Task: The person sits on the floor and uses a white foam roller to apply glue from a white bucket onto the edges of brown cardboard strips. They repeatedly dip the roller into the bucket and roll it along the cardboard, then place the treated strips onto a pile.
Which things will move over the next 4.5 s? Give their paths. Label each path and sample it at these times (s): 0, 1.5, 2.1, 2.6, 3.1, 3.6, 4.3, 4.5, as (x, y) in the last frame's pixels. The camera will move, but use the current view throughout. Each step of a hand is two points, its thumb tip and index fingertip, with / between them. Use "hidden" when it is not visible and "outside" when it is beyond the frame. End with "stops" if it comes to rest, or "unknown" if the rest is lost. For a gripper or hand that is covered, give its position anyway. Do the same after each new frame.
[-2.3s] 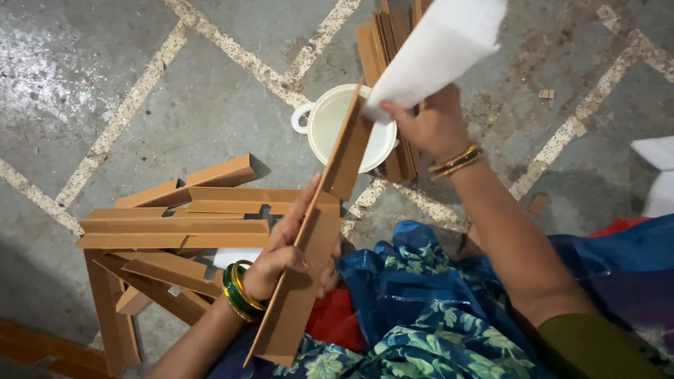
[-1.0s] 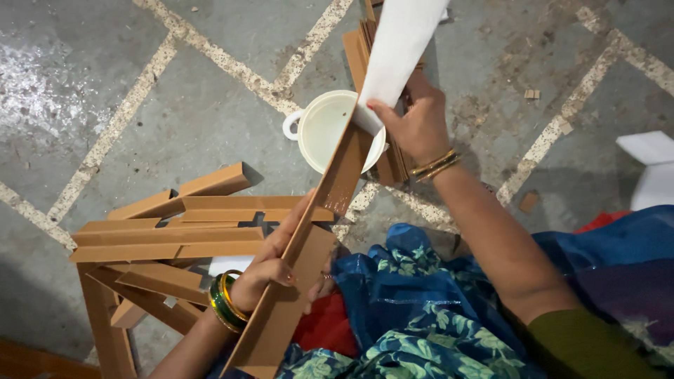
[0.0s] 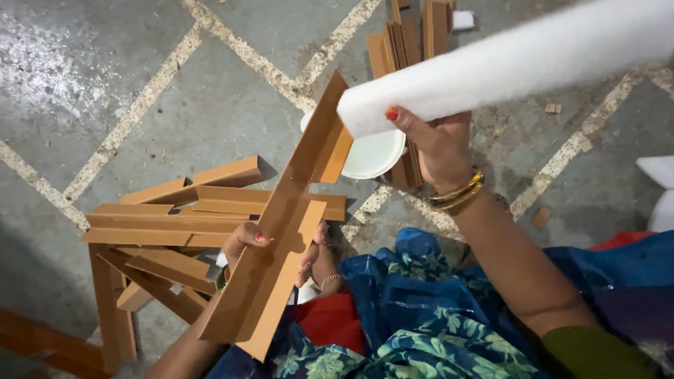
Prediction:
white foam block applicator: (505, 65) (397, 83) (379, 83) (385, 80) (447, 180) (426, 229) (423, 266) (423, 271)
notched brown cardboard angle strip: (286, 211) (164, 222) (167, 199) (160, 199) (153, 222) (160, 266) (188, 269) (195, 266)
left hand: (259, 236)/(323, 232) (282, 244)/(204, 151) (275, 220)/(179, 154) (265, 221)/(172, 161) (277, 229)/(181, 160) (251, 271)/(193, 167) (270, 280)/(223, 192) (275, 278)/(230, 196)
right hand: (394, 115)/(402, 94) (359, 138)/(367, 119) (359, 142)/(372, 116) (365, 139)/(365, 116) (327, 204)/(328, 191) (348, 214)/(345, 181) (340, 223)/(342, 200) (335, 231)/(337, 207)

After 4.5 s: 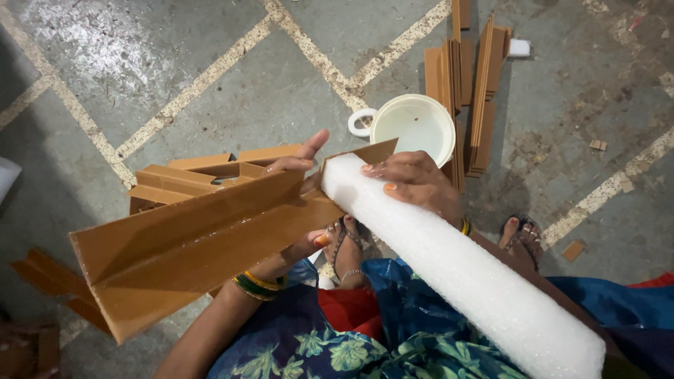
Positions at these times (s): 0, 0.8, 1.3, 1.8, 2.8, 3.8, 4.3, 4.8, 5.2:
white foam block applicator: (463, 268) (480, 242) (499, 215) (477, 260) (518, 231) (468, 93) (467, 107) (462, 97) (412, 106)
notched brown cardboard angle strip: (253, 219) (231, 202) (250, 187) (264, 195) (220, 204) (276, 268) (281, 269) (273, 255) (250, 246)
left hand: (324, 245)/(293, 162) (274, 214)/(266, 156) (290, 200)/(278, 143) (324, 219)/(312, 155) (253, 222)/(234, 164) (342, 267)/(317, 230) (349, 255)/(319, 231) (326, 258)/(293, 227) (320, 248)/(293, 201)
right hand: (380, 218)/(386, 194) (410, 191)/(413, 172) (411, 186)/(410, 160) (396, 210)/(397, 188) (421, 173)/(428, 161) (395, 161)/(403, 131) (362, 205)/(365, 160) (402, 146)/(415, 128) (396, 152)/(411, 129)

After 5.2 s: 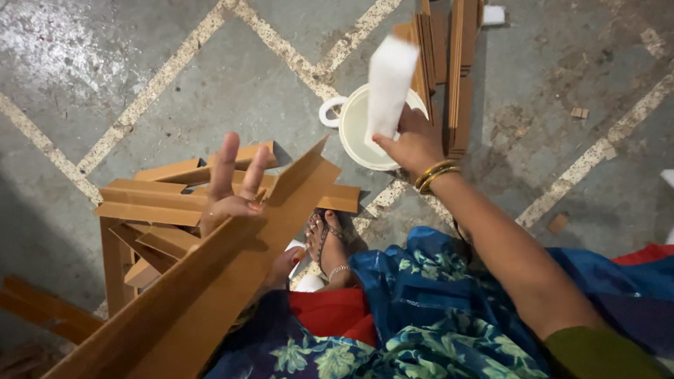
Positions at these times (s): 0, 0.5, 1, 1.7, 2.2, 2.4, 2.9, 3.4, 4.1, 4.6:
white foam block applicator: (389, 93) (393, 77) (437, 81) (422, 90) (404, 93) (395, 107) (412, 90) (402, 93) (404, 101) (404, 90)
notched brown cardboard angle strip: (226, 268) (234, 261) (273, 257) (272, 247) (279, 254) (277, 259) (281, 243) (278, 246) (276, 252) (278, 242)
left hand: (301, 259)/(266, 215) (291, 269)/(258, 227) (340, 246)/(320, 202) (333, 236)/(312, 199) (340, 237)/(318, 200) (344, 238)/(321, 200) (337, 238)/(315, 198) (342, 239)/(318, 192) (324, 271)/(302, 218) (320, 264)/(294, 217)
right hand: (377, 142)/(390, 116) (376, 138)/(383, 113) (388, 133)/(394, 105) (380, 143)/(382, 124) (361, 164)/(366, 145) (346, 187)/(350, 164) (377, 144)/(386, 117) (360, 168)/(367, 147) (356, 169)/(362, 145) (366, 157)/(377, 130)

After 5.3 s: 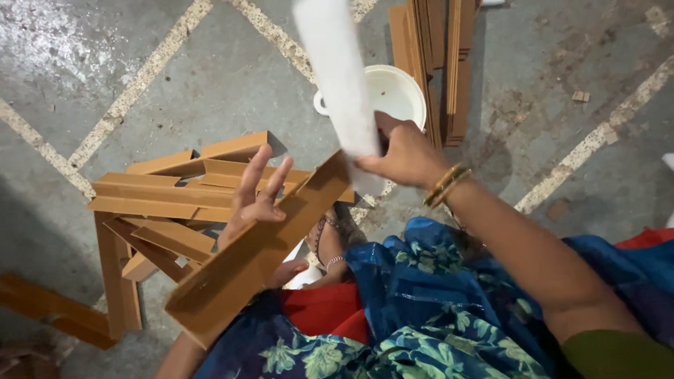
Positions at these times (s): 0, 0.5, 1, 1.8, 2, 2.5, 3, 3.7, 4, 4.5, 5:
white foam block applicator: (340, 89) (385, 87) (380, 89) (403, 100) (407, 88) (418, 90) (454, 69) (418, 89) (423, 84) (494, 95) (424, 216)
notched brown cardboard angle strip: (269, 240) (268, 244) (268, 250) (266, 251) (266, 235) (268, 228) (239, 246) (219, 183) (210, 193) (229, 220) (260, 208)
left hand: (308, 265)/(282, 212) (314, 266)/(293, 214) (316, 264)/(296, 218) (306, 265)/(284, 219) (300, 255)/(275, 215) (294, 260)/(271, 209) (262, 292)/(229, 241) (135, 217)/(160, 182) (145, 235)/(151, 187) (238, 268)/(213, 192) (273, 229)/(277, 229)
right hand: (355, 161)/(360, 124) (347, 158)/(356, 119) (344, 185)/(344, 162) (347, 182)/(352, 152) (365, 154)/(374, 133) (380, 143)/(388, 123) (402, 124)/(414, 99) (372, 156)/(378, 132) (369, 150)/(371, 129) (389, 179)/(380, 134) (369, 191)/(361, 164)

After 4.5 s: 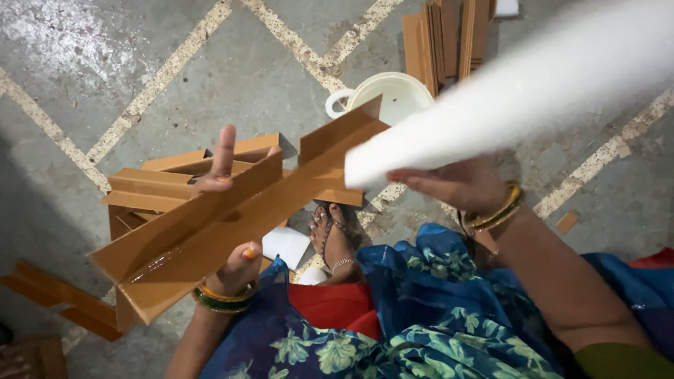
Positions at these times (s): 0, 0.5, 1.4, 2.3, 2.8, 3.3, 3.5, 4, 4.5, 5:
white foam block applicator: (511, 97) (436, 214) (426, 212) (428, 179) (486, 100) (456, 102) (451, 106) (448, 109) (440, 111) (448, 107)
notched brown cardboard angle strip: (247, 205) (261, 202) hidden (302, 186) hidden (70, 325) outside (77, 373) stops
notched brown cardboard angle strip: (182, 221) (182, 221) (182, 221) (182, 221) (182, 221) (182, 221) (182, 221) (182, 221) (33, 317) outside
left hand: (253, 252)/(232, 178) (284, 221)/(288, 223) (279, 227)/(265, 173) (254, 221)/(231, 175) (222, 241)/(209, 185) (69, 365)/(83, 336) outside (176, 269)/(160, 277) (191, 241)/(187, 238) (178, 253)/(173, 256)
right hand: (402, 176)/(395, 132) (381, 187)/(375, 160) (383, 165)/(376, 164) (391, 160)/(393, 133) (425, 124)/(438, 100) (430, 120)/(455, 89) (433, 120)/(459, 92) (431, 128)/(454, 97) (425, 130)/(440, 102) (429, 125)/(447, 96)

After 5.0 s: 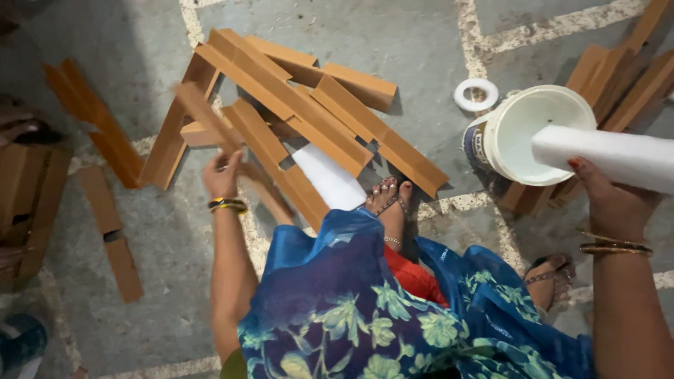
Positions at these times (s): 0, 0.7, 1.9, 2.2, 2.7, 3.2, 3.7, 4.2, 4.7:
white foam block applicator: (611, 156) outside (655, 113) (612, 130) outside (643, 206) (600, 243) (643, 193) (656, 87)
notched brown cardboard angle strip: (237, 156) (394, 70) (395, 162) (401, 171) (427, 191) (420, 198) (417, 194) (412, 195) (438, 219)
left hand: (239, 148)/(232, 148) (365, 9)/(390, 20) (375, 132)/(411, 151) (389, 138)/(416, 160) (426, 171)/(463, 158) (429, 177)/(459, 153) (425, 175)/(447, 155) (420, 173)/(438, 171) (442, 204)/(472, 171)
right hand: (576, 163)/(616, 145) (598, 139)/(625, 124) (547, 146)/(572, 129) (549, 151)/(552, 135) (567, 155)/(597, 143) (546, 165)/(567, 151) (553, 159)/(536, 145) (581, 135)/(609, 133) (565, 142)/(610, 115)

